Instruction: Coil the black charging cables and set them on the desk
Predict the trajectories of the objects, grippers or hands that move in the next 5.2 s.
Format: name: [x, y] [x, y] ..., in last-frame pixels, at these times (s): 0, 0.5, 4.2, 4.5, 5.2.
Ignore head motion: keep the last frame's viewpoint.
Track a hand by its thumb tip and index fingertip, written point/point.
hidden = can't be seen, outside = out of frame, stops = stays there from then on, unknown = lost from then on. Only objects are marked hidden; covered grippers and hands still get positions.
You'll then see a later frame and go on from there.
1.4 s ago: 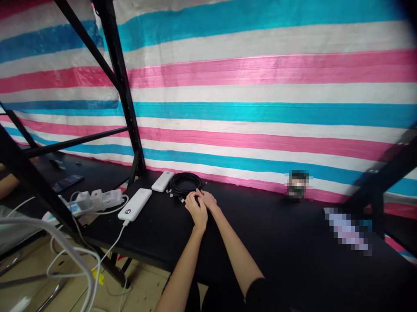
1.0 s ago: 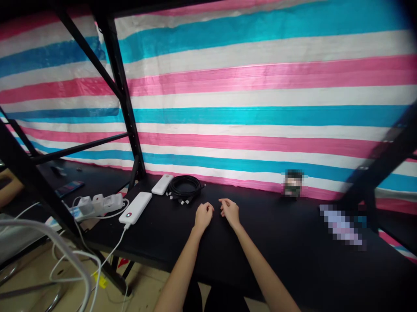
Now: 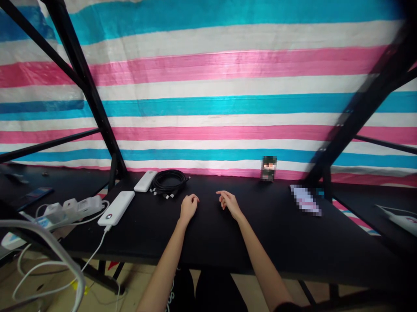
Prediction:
black charging cable: hidden hidden hidden [173, 176] [176, 164]
left hand: [199, 196]/[198, 202] [199, 196]/[198, 202] [179, 187]/[179, 186] [176, 180]/[176, 179] [189, 178]/[186, 175]

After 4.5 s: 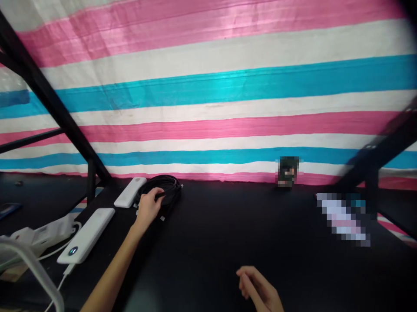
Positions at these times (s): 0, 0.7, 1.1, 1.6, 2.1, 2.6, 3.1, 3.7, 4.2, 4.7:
black charging cable: [160, 188] [149, 188] [220, 286] [217, 285] [212, 229] [206, 227] outside outside outside outside
left hand: [164, 194]/[165, 192] [169, 211]/[168, 201] outside [195, 277]/[194, 252] [183, 216]/[195, 214] [188, 222]/[212, 240] [184, 246]/[203, 266] unknown
right hand: [243, 273]/[235, 276] [260, 293]/[242, 283] outside/[248, 290] [247, 286]/[248, 265] [243, 216]/[242, 214] [240, 196]/[237, 196] [255, 310]/[238, 311] outside/[338, 285] unknown

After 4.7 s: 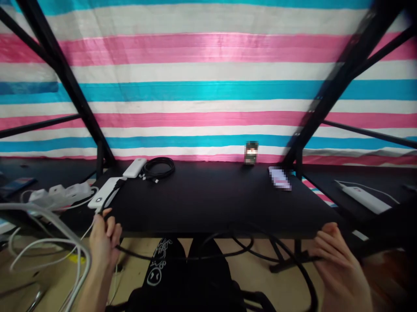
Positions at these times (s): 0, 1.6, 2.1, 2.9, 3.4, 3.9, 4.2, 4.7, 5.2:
black charging cable: [228, 247] [196, 240] [207, 254] [203, 221] [192, 218] [196, 204] [196, 216] [191, 243] [205, 276]
left hand: [103, 213]/[113, 210] [26, 235]/[34, 228] [80, 210]/[82, 219] [153, 199]/[156, 200] [152, 200]/[155, 204] [170, 199]/[170, 200] [178, 198]/[180, 201] [177, 229]/[182, 237] [176, 259]/[178, 276]

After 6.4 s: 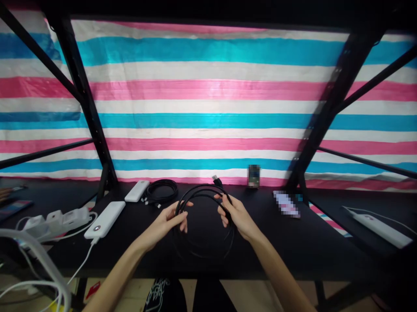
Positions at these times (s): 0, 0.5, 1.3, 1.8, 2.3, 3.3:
black charging cable: [204, 221] [199, 201] [202, 200] [195, 216] [198, 228] [216, 273]
left hand: [189, 213]/[192, 207] [187, 194]/[191, 199] [190, 196]/[192, 207] [190, 196]/[191, 203] [189, 214]/[187, 212] [192, 258]/[188, 282]
right hand: [222, 194]/[216, 198] [207, 196]/[208, 195] [210, 190]/[208, 195] [199, 201]/[198, 205] [201, 211]/[203, 215] [230, 255]/[226, 230]

